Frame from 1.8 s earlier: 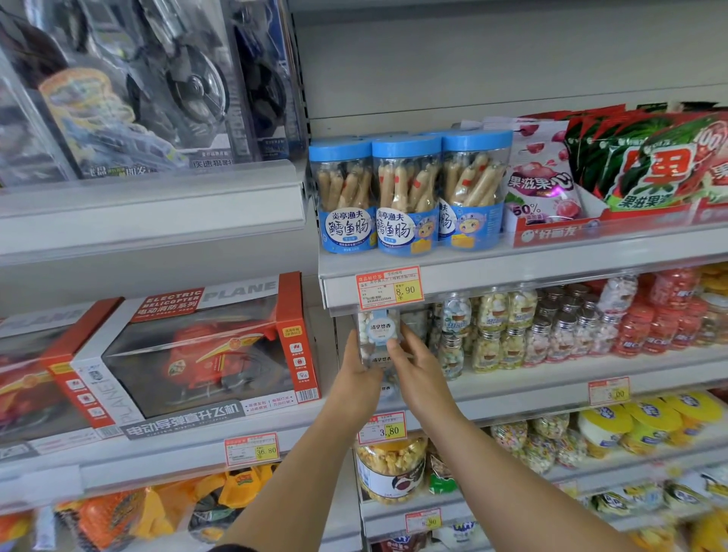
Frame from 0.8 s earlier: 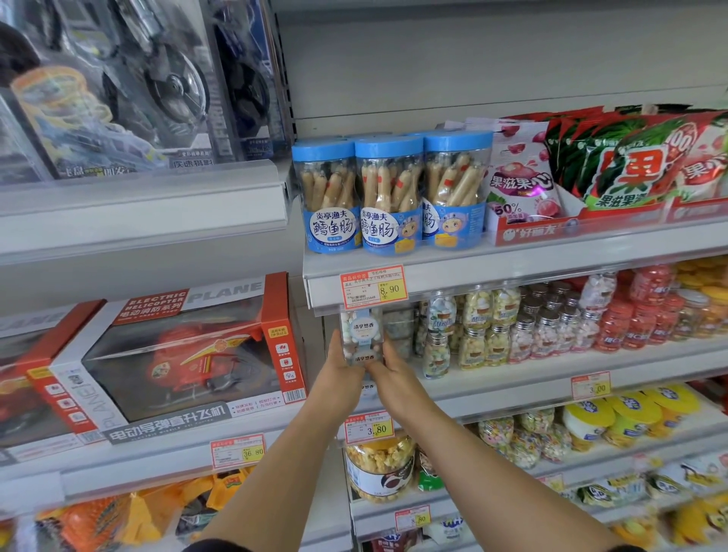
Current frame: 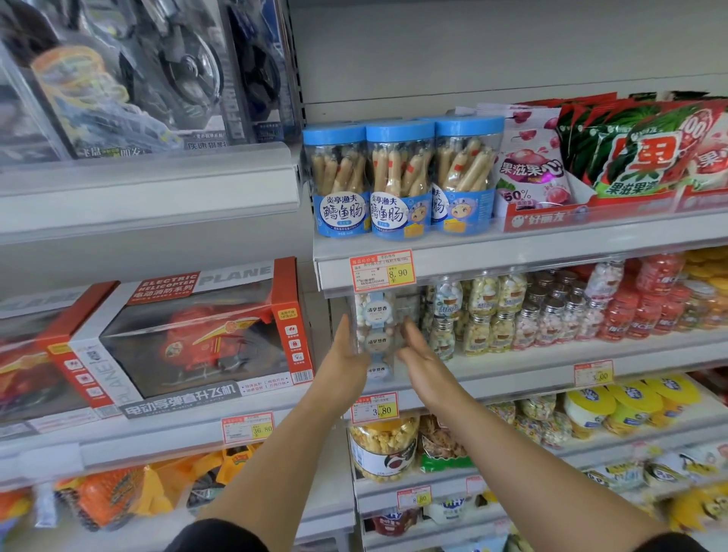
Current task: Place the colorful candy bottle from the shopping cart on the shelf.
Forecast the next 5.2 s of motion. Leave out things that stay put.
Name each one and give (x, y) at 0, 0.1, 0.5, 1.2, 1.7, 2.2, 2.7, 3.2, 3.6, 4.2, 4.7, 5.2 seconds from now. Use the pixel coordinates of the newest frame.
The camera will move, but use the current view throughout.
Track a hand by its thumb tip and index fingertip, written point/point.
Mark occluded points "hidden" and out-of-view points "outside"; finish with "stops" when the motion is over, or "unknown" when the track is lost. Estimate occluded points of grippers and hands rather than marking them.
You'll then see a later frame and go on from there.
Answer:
stack of clear candy bottles with pink labels: hidden hidden outside outside outside outside (430, 390) (417, 348) (416, 339) stops
left hand: (366, 359)/(356, 310) (348, 374)/(341, 327) outside/(326, 530) outside outside outside (417, 425)/(410, 375) (410, 375)/(391, 345) (409, 365)/(394, 338) (403, 362)/(395, 344) (400, 367)/(395, 346) (408, 381)/(399, 350)
right hand: (396, 345)/(403, 316) (416, 363)/(414, 337) outside outside outside outside (434, 420)/(445, 369) (428, 372)/(429, 334) (428, 364)/(429, 334) (426, 361)/(432, 335) (428, 362)/(433, 338) (430, 367)/(434, 347)

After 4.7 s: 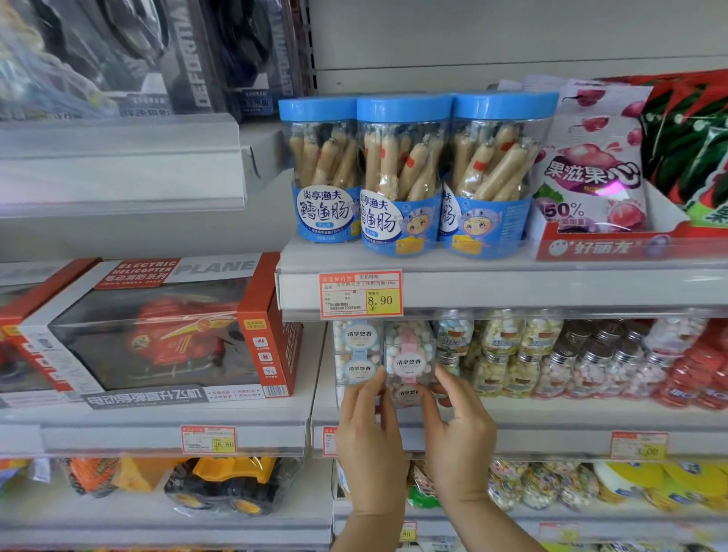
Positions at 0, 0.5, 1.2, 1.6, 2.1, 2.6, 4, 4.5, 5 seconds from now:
left hand: (386, 399)/(385, 374) (395, 415)/(388, 378) (351, 389)/(328, 353) (353, 376)/(339, 333) (353, 376)/(346, 344) (346, 348)/(343, 321) (348, 369)/(332, 333) (362, 377)/(327, 335) (361, 381)/(329, 337)
right hand: (423, 397)/(433, 370) (426, 401)/(433, 379) (410, 396)/(422, 378) (407, 385)/(421, 378) (417, 393)/(421, 382) (418, 395)/(425, 374) (461, 391)/(467, 361) (452, 371)/(466, 336) (444, 382)/(458, 355)

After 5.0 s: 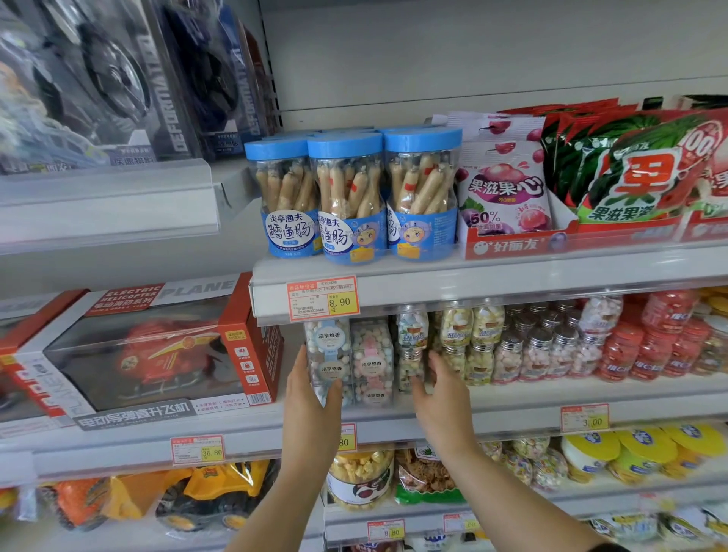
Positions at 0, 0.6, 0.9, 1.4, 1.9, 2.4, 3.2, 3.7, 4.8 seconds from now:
left hand: (336, 381)/(305, 344) (335, 385)/(307, 346) (329, 390)/(302, 351) (456, 402)/(438, 365) (460, 373)/(424, 344) (448, 373)/(421, 348) (451, 373)/(424, 345) (533, 415)/(542, 358) (512, 431)/(517, 384)
right hand: (414, 378)/(425, 353) (408, 377)/(424, 356) (411, 381)/(428, 358) (494, 358)/(506, 338) (487, 381)/(491, 350) (487, 381)/(491, 347) (487, 381)/(490, 346) (601, 365)/(610, 339) (546, 384)/(539, 355)

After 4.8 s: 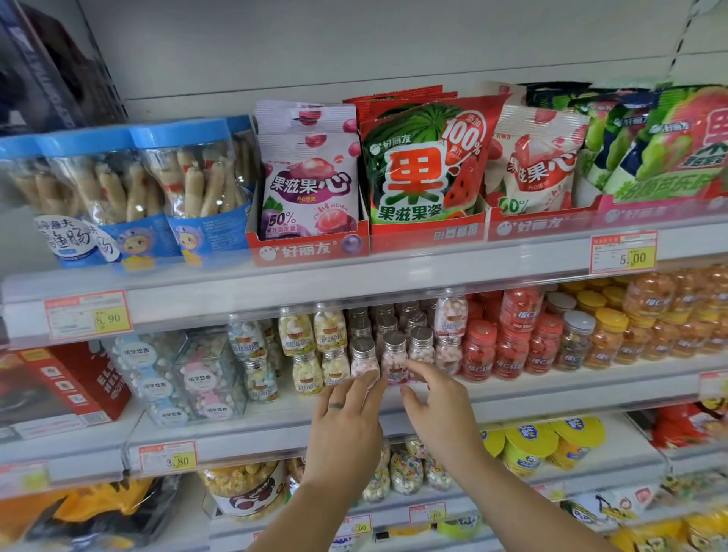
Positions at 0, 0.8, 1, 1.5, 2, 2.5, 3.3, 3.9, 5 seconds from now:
left hand: (371, 438)/(379, 388) (404, 370)/(414, 331) (414, 360)/(417, 336) (406, 371)/(416, 346) (441, 393)/(453, 370) (505, 442)/(491, 378) (535, 345)/(504, 301) (518, 360)/(499, 308) (539, 385)/(539, 355)
right hand: (404, 388)/(403, 358) (456, 357)/(471, 324) (454, 372)/(468, 341) (448, 377)/(459, 345) (501, 384)/(506, 358) (507, 433)/(500, 384) (532, 337)/(546, 293) (512, 331)/(513, 310) (549, 386)/(547, 348)

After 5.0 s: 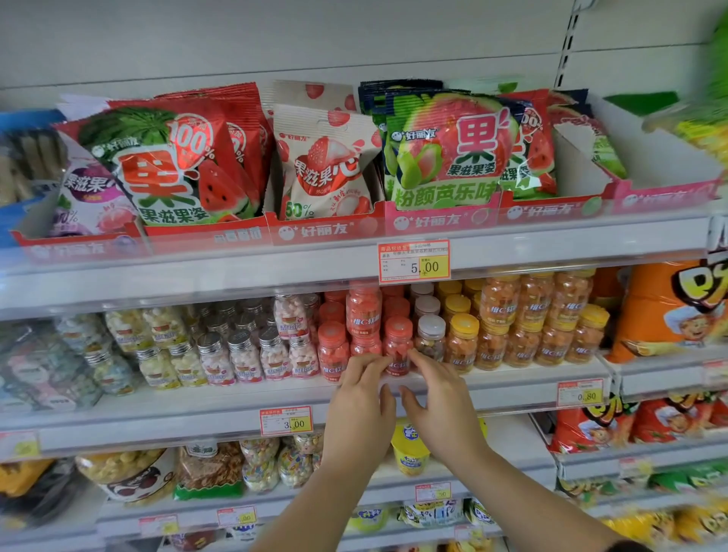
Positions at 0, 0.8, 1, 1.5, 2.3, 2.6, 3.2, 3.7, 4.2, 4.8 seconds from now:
left hand: (384, 389)/(391, 359) (429, 423)/(436, 379) (440, 424)/(454, 383) (492, 375)/(478, 318) (511, 382)/(489, 335) (514, 380)/(490, 333) (500, 386)/(482, 336) (512, 389)/(490, 337) (503, 317)/(462, 282) (498, 315)/(461, 281)
right hand: (401, 390)/(407, 352) (458, 410)/(452, 371) (492, 398)/(489, 366) (577, 340)/(602, 313) (605, 297)/(570, 293) (576, 280)/(564, 266) unknown

